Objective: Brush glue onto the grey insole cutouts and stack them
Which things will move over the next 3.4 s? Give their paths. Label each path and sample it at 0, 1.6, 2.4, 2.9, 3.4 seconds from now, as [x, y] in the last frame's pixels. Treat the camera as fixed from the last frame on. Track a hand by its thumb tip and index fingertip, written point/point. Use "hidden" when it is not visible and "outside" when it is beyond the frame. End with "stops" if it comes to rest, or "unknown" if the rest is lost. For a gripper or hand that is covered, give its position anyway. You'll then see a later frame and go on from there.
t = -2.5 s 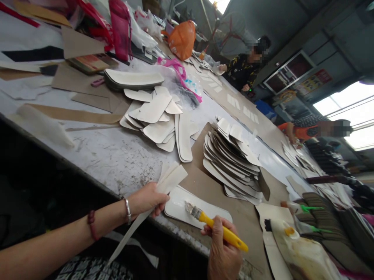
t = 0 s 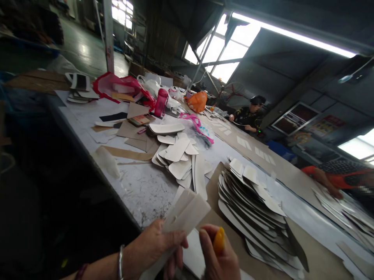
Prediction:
yellow-handled glue brush: [218, 245] [216, 263] [204, 241] [202, 242] outside
bundle of white fabric strips: [172, 233] [168, 239] [173, 235] [173, 238] [173, 243]
single white fabric strip: hidden outside [227, 278] stops
left hand: [190, 228]/[186, 247] [185, 236]/[181, 244] [193, 234]/[189, 239] [192, 240]/[192, 236] [190, 241]/[186, 241]
right hand: [199, 228]/[199, 235] [208, 262]/[214, 276] [200, 250]/[206, 257] [198, 251]/[200, 257] outside

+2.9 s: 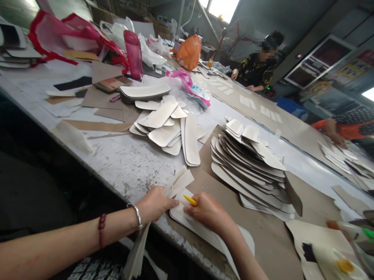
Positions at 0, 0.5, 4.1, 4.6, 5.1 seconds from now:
yellow-handled glue brush: [192, 201] [259, 245] hidden hidden [251, 266]
bundle of white fabric strips: [159, 202] [160, 206] [125, 180] [117, 138] [139, 206]
grey insole cutout: [210, 228] [210, 228] [191, 199] [178, 114] [157, 107]
single white fabric strip: [213, 231] [216, 229] [187, 197] [170, 104] hidden
left hand: [179, 202]/[180, 198] [178, 202]/[174, 202] [146, 175]/[135, 184] [140, 119]/[126, 128] [164, 188]/[163, 197]
right hand: [187, 210]/[190, 214] [243, 242]/[244, 253] unknown

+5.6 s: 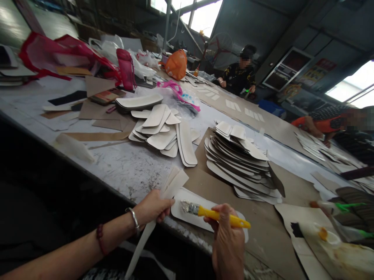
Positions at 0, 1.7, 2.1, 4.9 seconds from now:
yellow-handled glue brush: [214, 215] [235, 241] [207, 221] [201, 205]
bundle of white fabric strips: [158, 208] [155, 200] [161, 220] hidden
left hand: [179, 201]/[169, 210] [174, 198]/[168, 197] [184, 208]/[183, 223] unknown
right hand: [223, 205]/[214, 211] [235, 226]/[224, 234] [193, 205]/[197, 214] [191, 210]/[199, 218]

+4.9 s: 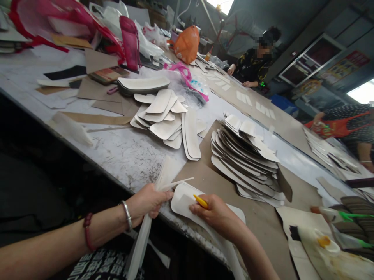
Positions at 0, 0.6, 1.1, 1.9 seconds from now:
yellow-handled glue brush: [203, 203] [195, 195] [193, 195] [239, 217]
single white fabric strip: [217, 233] [213, 223] [208, 220] [202, 206]
right hand: [192, 206]/[200, 216] [189, 201]/[195, 206] [187, 201]/[192, 205] [236, 215]/[235, 218]

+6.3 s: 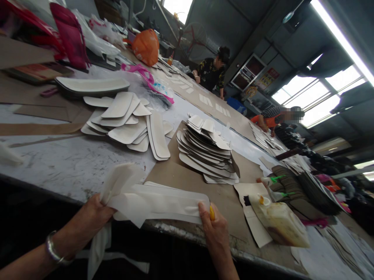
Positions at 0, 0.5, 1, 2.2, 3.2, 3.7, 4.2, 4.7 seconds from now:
yellow-handled glue brush: [212, 214] [209, 236] [215, 240] [218, 228] [192, 238] [216, 248] [221, 234] [220, 206]
bundle of white fabric strips: hidden [105, 212] [110, 213] [124, 215] [121, 216] [121, 216] [118, 215] [108, 199]
grey insole cutout: [162, 205] [165, 208] [166, 210] [169, 209] [168, 206] [167, 207] [172, 214] [174, 198]
single white fabric strip: [161, 204] [163, 207] [166, 210] [169, 208] [167, 206] [167, 206] [172, 213] [174, 197]
right hand: [202, 205]/[203, 217] [210, 207]/[206, 208] [216, 211]/[212, 222] [207, 212]/[208, 214] [184, 224]/[179, 207] [207, 232]/[200, 214] [214, 211]/[209, 219] [208, 193]/[208, 203]

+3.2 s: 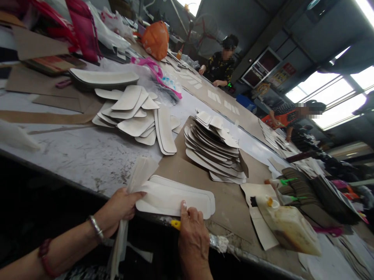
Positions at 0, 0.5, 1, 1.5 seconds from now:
yellow-handled glue brush: [196, 234] [220, 246] [227, 233] [227, 205]
bundle of white fabric strips: [127, 206] [127, 206] [125, 204] [116, 189]
grey insole cutout: [173, 201] [172, 201] [177, 209] [180, 193]
single white fabric strip: [172, 200] [172, 200] [177, 207] [180, 191]
left hand: [148, 193]/[142, 197] [148, 194]/[141, 198] [147, 195]/[139, 199] [141, 171]/[129, 181]
right hand: [188, 220]/[184, 202] [212, 229]/[205, 210] [220, 209]/[214, 217] [214, 190]/[214, 200]

